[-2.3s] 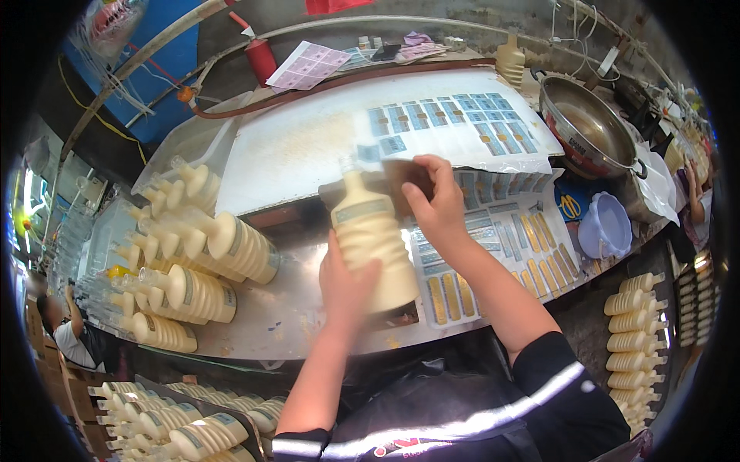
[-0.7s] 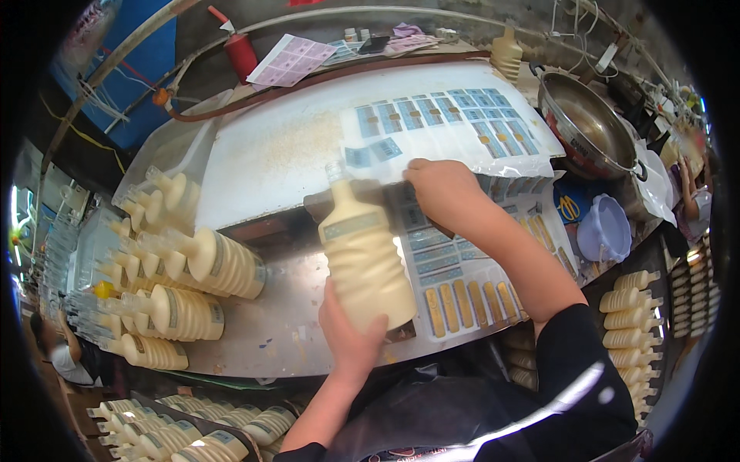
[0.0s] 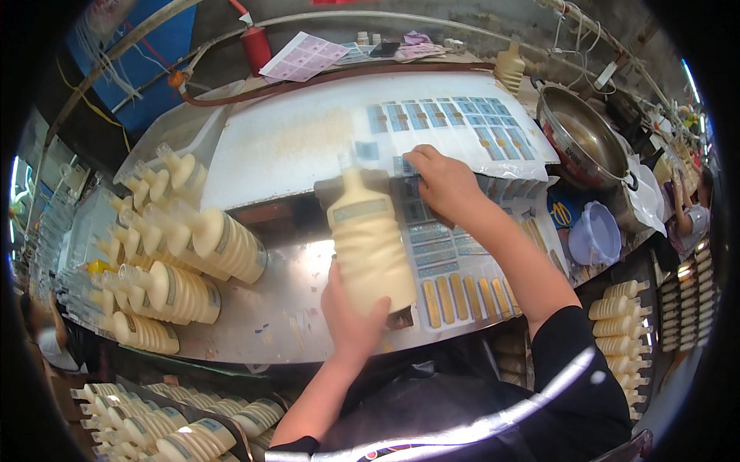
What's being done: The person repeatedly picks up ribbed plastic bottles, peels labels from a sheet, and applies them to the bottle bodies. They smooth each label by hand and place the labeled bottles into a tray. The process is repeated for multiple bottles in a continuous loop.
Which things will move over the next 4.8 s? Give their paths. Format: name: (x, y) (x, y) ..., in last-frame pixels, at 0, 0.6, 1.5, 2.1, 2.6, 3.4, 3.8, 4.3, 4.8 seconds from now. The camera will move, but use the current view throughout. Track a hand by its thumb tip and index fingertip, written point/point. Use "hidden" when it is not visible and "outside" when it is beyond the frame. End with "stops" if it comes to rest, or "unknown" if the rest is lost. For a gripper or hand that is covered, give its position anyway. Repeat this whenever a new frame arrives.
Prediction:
brown flat scraper: hidden hidden (425, 336) (423, 332) (431, 327) (426, 330) (424, 331) (394, 277) (410, 285)
blue rectangular barcode label: (404, 165) (388, 279) (379, 292) (379, 294) (380, 293) (381, 293) (380, 294) (377, 298) (381, 292)
left hand: (385, 301)/(336, 263) (366, 301)/(342, 275) (353, 288)/(338, 264) (365, 292)/(338, 267) (356, 291)/(336, 264) (372, 296)/(339, 265) (373, 296)/(339, 265) (383, 299)/(340, 266) (323, 284)/(330, 261)
right hand: (426, 178)/(413, 162) (413, 293)/(409, 283) (400, 290)/(413, 264) (392, 292)/(410, 261) (396, 286)/(408, 263) (393, 289)/(409, 265) (392, 291)/(412, 263) (399, 279)/(395, 260) (408, 291)/(411, 273)

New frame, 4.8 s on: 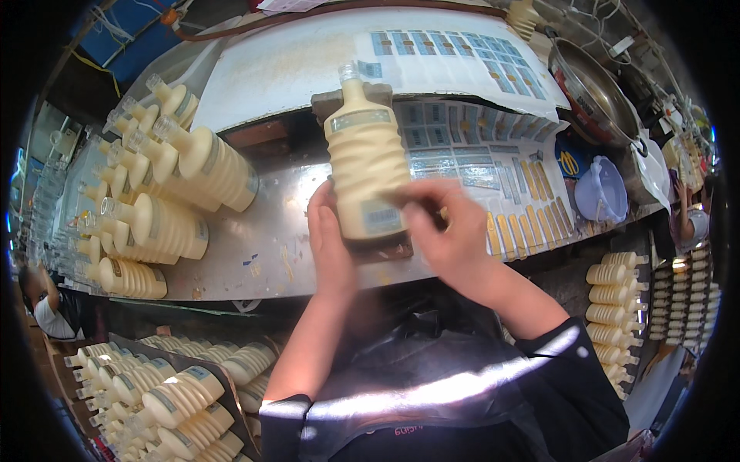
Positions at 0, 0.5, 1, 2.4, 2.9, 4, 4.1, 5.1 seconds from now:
cream ribbed bottle: (368, 163) (368, 163) (369, 160) (368, 164) (378, 168) (158, 288) (158, 270) hidden
brown flat scraper: (414, 203) (424, 184) hidden (393, 198) (414, 135) (538, 187) (575, 219) (609, 313)
blue rectangular barcode label: (380, 215) (380, 215) (381, 207) (377, 227) (398, 220) (189, 291) hidden hidden
left hand: (317, 206)/(325, 184) (362, 204)/(329, 181) (339, 201)/(335, 187) (329, 128)/(331, 124) (351, 119)/(355, 117) (129, 260)/(127, 279) (124, 255)/(123, 274) (122, 116)/(107, 104)
right hand: (412, 211)/(415, 190) (425, 195)/(434, 168) (392, 253)/(371, 232) (396, 201)/(401, 179) (417, 123)/(415, 114) (549, 172)/(544, 161) (581, 191)/(574, 193) (624, 297)/(640, 302)

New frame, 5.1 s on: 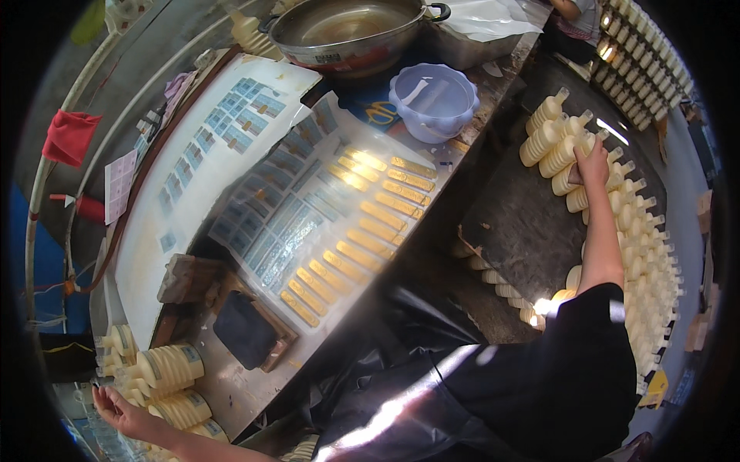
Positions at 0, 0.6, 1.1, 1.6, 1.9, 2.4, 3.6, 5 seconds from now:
cream ribbed bottle: (545, 141) (545, 141) (541, 147) (490, 224) (294, 344) (223, 302) (228, 317) (224, 304)
brown flat scraper: (576, 174) (557, 161) (553, 152) (564, 215) (343, 324) (273, 316) hidden (402, 219)
left hand: (103, 389)/(93, 387) (117, 377)/(110, 370) (135, 355)/(131, 348) (275, 285)/(264, 264) (332, 356)/(293, 279) (215, 306)/(206, 296) (221, 338)/(202, 325) (222, 330)/(199, 315)
right hand: (577, 146)/(597, 135) (559, 130)/(576, 119) (553, 124)/(562, 122) (533, 174)/(538, 168) (272, 299)/(263, 279) (220, 312)/(227, 292) (356, 12)/(364, 18) (339, 205)/(355, 202)

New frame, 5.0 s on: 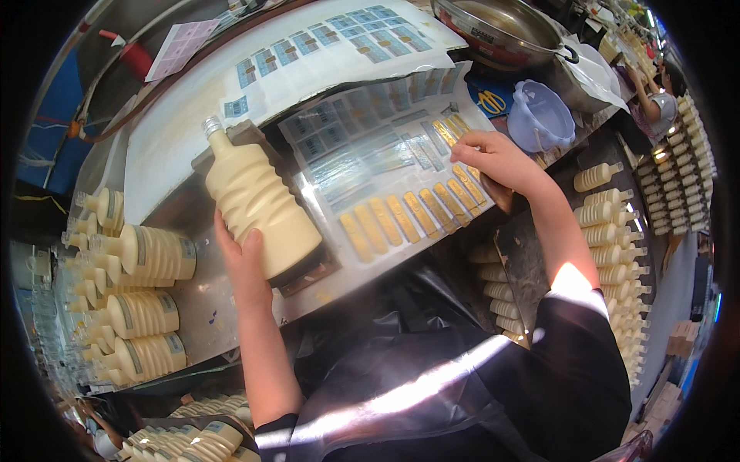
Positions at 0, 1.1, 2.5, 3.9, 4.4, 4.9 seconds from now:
brown flat scraper: (498, 192) (534, 202) (439, 214) (416, 221) (300, 208) (295, 203)
narrow blue strip label: hidden hidden (395, 172) hidden (234, 181) (239, 176)
left hand: (255, 231)/(224, 207) (250, 235)/(219, 210) (392, 210)/(393, 188) (347, 203)/(323, 158) (218, 196)/(206, 179) (214, 186)/(218, 177)
right hand: (454, 153)/(455, 159) (510, 155)/(505, 148) (418, 181)/(408, 175) (347, 202)/(344, 189) (246, 164)/(256, 168) (254, 154)/(261, 159)

